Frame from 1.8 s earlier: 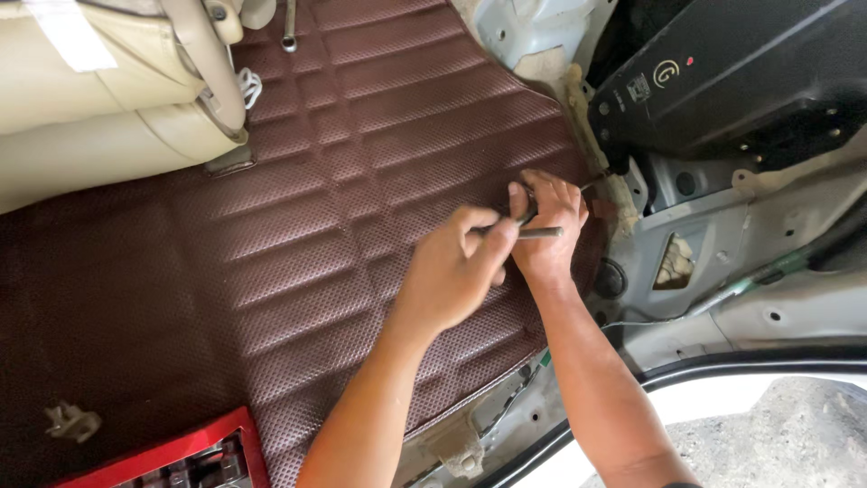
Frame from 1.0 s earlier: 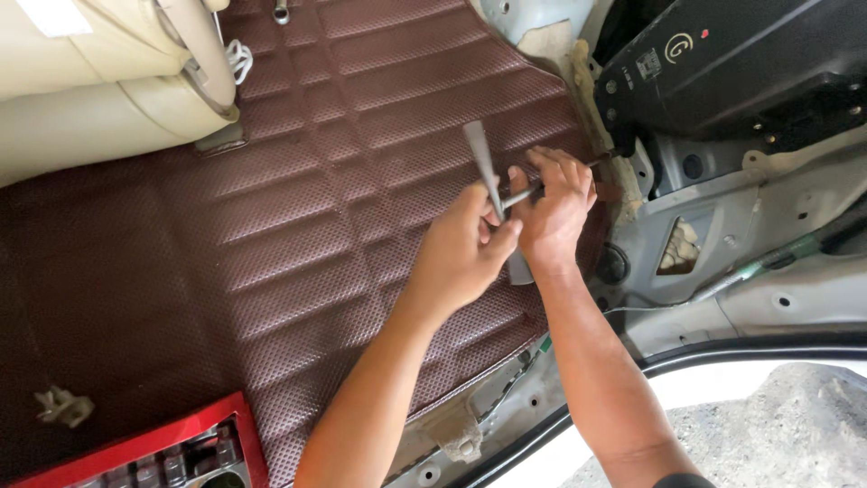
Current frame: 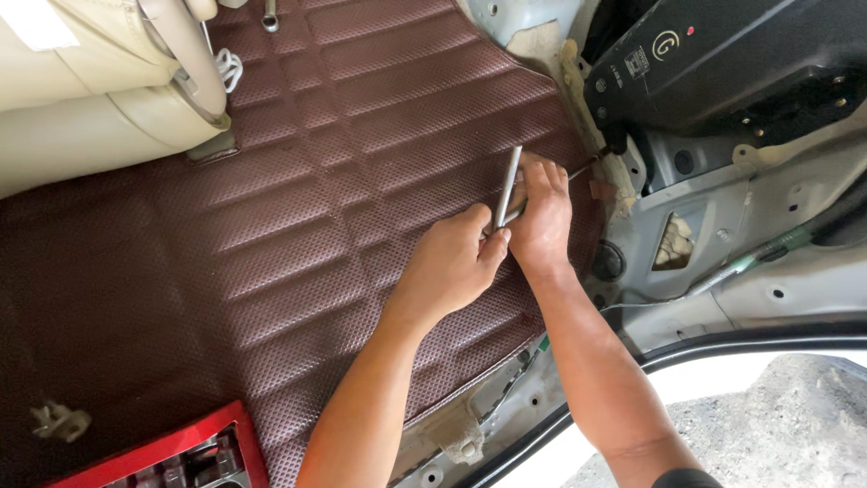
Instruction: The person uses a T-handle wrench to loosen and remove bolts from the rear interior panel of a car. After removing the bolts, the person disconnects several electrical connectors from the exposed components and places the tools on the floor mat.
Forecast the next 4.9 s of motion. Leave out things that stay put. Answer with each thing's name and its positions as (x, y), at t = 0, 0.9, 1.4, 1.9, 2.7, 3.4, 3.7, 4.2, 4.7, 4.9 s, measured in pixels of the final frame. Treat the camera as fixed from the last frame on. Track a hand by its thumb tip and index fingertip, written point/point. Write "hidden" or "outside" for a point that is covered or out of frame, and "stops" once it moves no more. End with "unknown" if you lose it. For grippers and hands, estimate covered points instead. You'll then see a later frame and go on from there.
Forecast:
metal T-handle wrench: (519, 211) (516, 211) (515, 201) (516, 208) (519, 190) (522, 206) (535, 206) (525, 182) (512, 162) (492, 129)
left hand: (507, 233)/(483, 238) (504, 236)/(487, 244) (496, 226)/(525, 205) (504, 223)/(482, 188) (493, 224)/(452, 195) (491, 209)/(463, 195) (520, 222)/(518, 192) (517, 235)/(501, 205) (523, 229)/(521, 223) (518, 238)/(506, 226)
right hand: (518, 182)/(518, 155) (523, 186)/(516, 152) (515, 179)/(521, 155) (522, 171)/(523, 151) (525, 166)/(527, 149) (528, 169)/(530, 150) (528, 166)/(532, 151) (516, 167)/(536, 147) stops

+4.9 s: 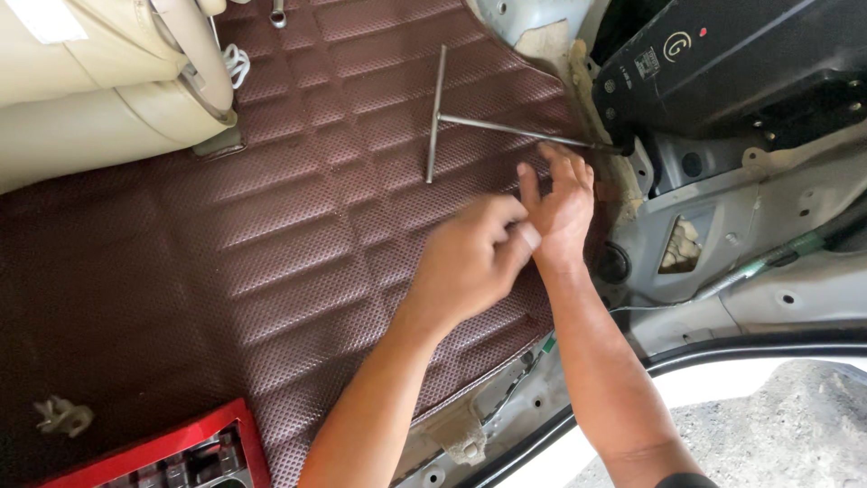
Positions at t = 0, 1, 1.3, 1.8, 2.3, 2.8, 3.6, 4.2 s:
metal T-handle wrench: (499, 127) (509, 160) (490, 168) (495, 168) (508, 163) (506, 166) (515, 197) (524, 191)
left hand: (524, 238)/(512, 225) (460, 199)/(437, 190) (464, 182)/(455, 216) (458, 187)/(446, 197) (477, 191)/(470, 198) (482, 185)/(481, 195) (469, 199)/(448, 220) (454, 181)/(474, 195)
right hand: (523, 168)/(543, 145) (544, 163)/(540, 149) (520, 167)/(512, 153) (522, 172)/(514, 158) (537, 167)/(525, 153) (539, 168)/(530, 154) (514, 177)/(512, 165) (518, 179)/(510, 178)

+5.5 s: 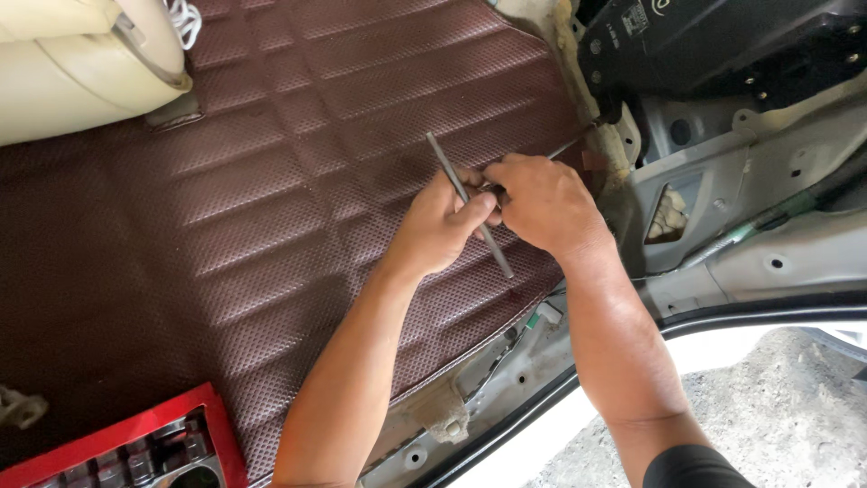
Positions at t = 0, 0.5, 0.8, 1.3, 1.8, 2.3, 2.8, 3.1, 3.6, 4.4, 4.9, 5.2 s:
metal T-handle wrench: (493, 194) (494, 181) (570, 208) (520, 177) (512, 152) (393, 103) (402, 103) (404, 99) (408, 100) outside outside outside
left hand: (488, 199)/(483, 187) (470, 191)/(473, 179) (542, 287)/(558, 267) (456, 191)/(486, 190) (462, 160)/(476, 165) (304, 96)/(296, 109) (314, 109)/(310, 120) (317, 107)/(309, 115) (319, 111)/(312, 117) (246, 25)/(262, 46) outside outside
right hand: (503, 196)/(494, 183) (510, 190)/(549, 125) (523, 190)/(556, 163) (523, 193)/(553, 167) (522, 194)/(552, 168) (534, 159)/(540, 141) (553, 76)/(553, 62) (527, 36)/(528, 45) (171, 203)/(164, 189) (464, 113)/(493, 72) stops

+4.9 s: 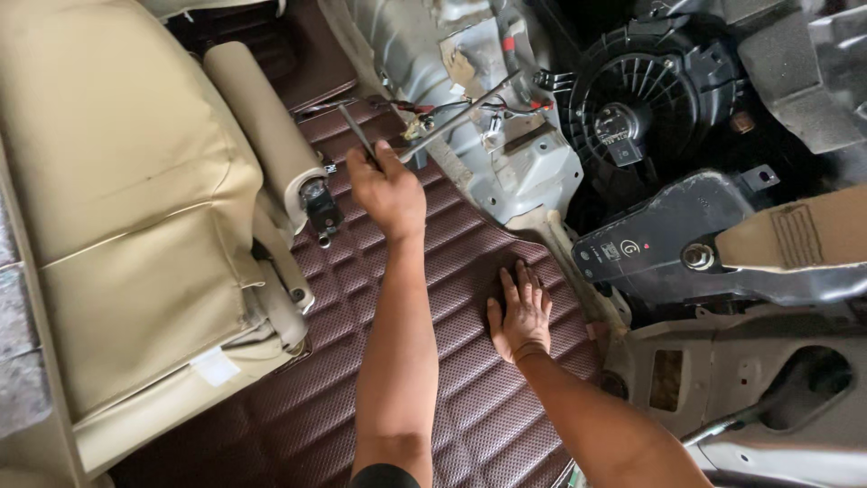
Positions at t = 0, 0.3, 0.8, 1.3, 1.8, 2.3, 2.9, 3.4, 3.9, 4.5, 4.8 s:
metal T-handle wrench: (444, 127) (456, 125) (455, 120) (447, 119) (457, 114) (448, 118) (452, 126) (450, 119) (455, 126) (459, 118) (448, 122)
left hand: (382, 142)/(384, 155) (390, 135)/(392, 150) (397, 133)/(392, 139) (395, 168)/(376, 116) (387, 148)/(377, 128) (373, 148)/(372, 120) (403, 154)/(386, 120) (411, 150)/(396, 114) (410, 156)/(396, 116) (395, 154)/(400, 125) (372, 153)/(380, 153)
right hand: (492, 301)/(507, 265) (491, 302)/(508, 267) (491, 302)/(508, 266) (487, 293)/(506, 262) (425, 149)/(418, 141) (430, 141)/(421, 129) (432, 136)/(424, 126) (437, 131)/(426, 116) (447, 155)/(440, 139) (444, 136)/(441, 128) (444, 133)/(437, 119)

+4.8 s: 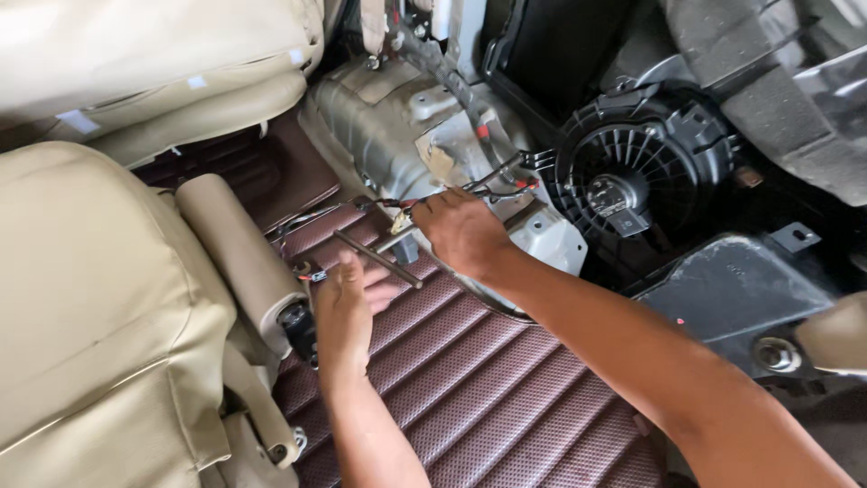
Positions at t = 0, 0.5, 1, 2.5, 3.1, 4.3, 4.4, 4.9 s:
metal T-handle wrench: (433, 216) (410, 218) (420, 222) (435, 215) (420, 217) (428, 228) stops
left hand: (357, 260)/(367, 257) (349, 259)/(375, 266) (357, 266)/(353, 238) (380, 256)/(382, 243) (371, 254)/(371, 235) (405, 272)/(406, 261) (377, 268)/(381, 238) (382, 252)/(395, 256)
right hand: (431, 227)/(423, 214) (435, 220)/(429, 210) (446, 223)/(437, 215) (447, 226)/(435, 211) (446, 223)/(426, 205) (447, 233)/(438, 226) (448, 226)/(436, 218) (456, 233)/(448, 218)

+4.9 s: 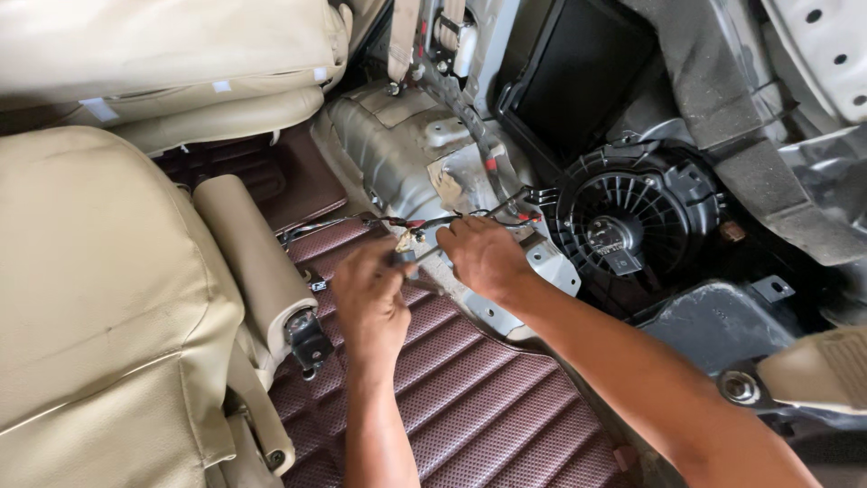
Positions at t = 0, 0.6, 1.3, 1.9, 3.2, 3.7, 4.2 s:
metal T-handle wrench: (440, 248) (448, 243) (445, 240) (448, 237) (458, 257) (445, 245) (443, 242)
left hand: (394, 269)/(407, 274) (394, 267)/(413, 254) (393, 275)/(388, 275) (412, 290)/(389, 274) (432, 292)/(429, 275) (425, 278)/(403, 243) (411, 260)/(411, 267)
right hand: (460, 258)/(453, 243) (468, 254)/(461, 236) (468, 242)/(460, 234) (468, 240)/(459, 229) (457, 264)/(443, 248) (453, 254)/(446, 244) (456, 241)/(453, 238)

